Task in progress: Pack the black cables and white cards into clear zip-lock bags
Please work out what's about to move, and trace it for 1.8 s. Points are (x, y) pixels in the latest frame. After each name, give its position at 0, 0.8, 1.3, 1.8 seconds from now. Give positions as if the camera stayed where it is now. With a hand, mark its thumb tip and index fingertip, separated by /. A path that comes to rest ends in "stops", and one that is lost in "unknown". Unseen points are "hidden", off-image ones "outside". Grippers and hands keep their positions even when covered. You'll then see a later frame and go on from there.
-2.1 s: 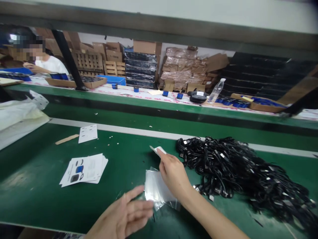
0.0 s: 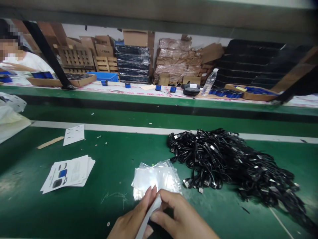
stack of small white cards: (150, 214) (154, 158) (151, 155) (151, 155)
pile of clear zip-lock bags: (156, 181) (159, 189) (156, 191) (155, 184)
left hand: (151, 223)/(152, 187) (156, 204)/(157, 179) (154, 206)/(155, 184) (143, 190)/(147, 171)
right hand: (149, 221)/(154, 217) (163, 171)/(163, 162) (164, 182)/(163, 174) (166, 183)/(161, 186)

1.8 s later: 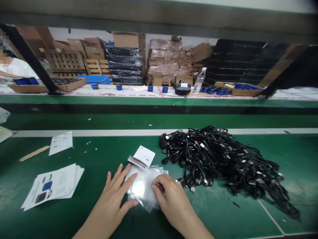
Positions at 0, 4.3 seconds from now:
stack of small white cards: (142, 157) (131, 161)
clear zip-lock bag: (145, 186) (127, 207)
left hand: (134, 195)/(139, 175) (140, 207)/(135, 220)
right hand: (157, 186)/(153, 190) (126, 157)/(132, 150)

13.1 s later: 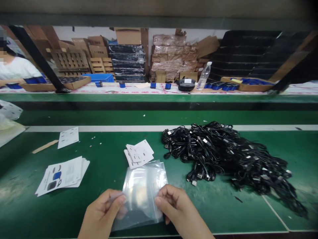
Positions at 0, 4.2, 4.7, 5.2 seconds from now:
stack of small white cards: (139, 154) (139, 154) (132, 157) (128, 155)
clear zip-lock bag: (139, 199) (118, 198) stops
left hand: (126, 193)/(125, 200) (130, 199)/(128, 214) unknown
right hand: (152, 199)/(157, 204) (122, 147)/(124, 142) (124, 155)/(132, 142) (118, 160)/(134, 139)

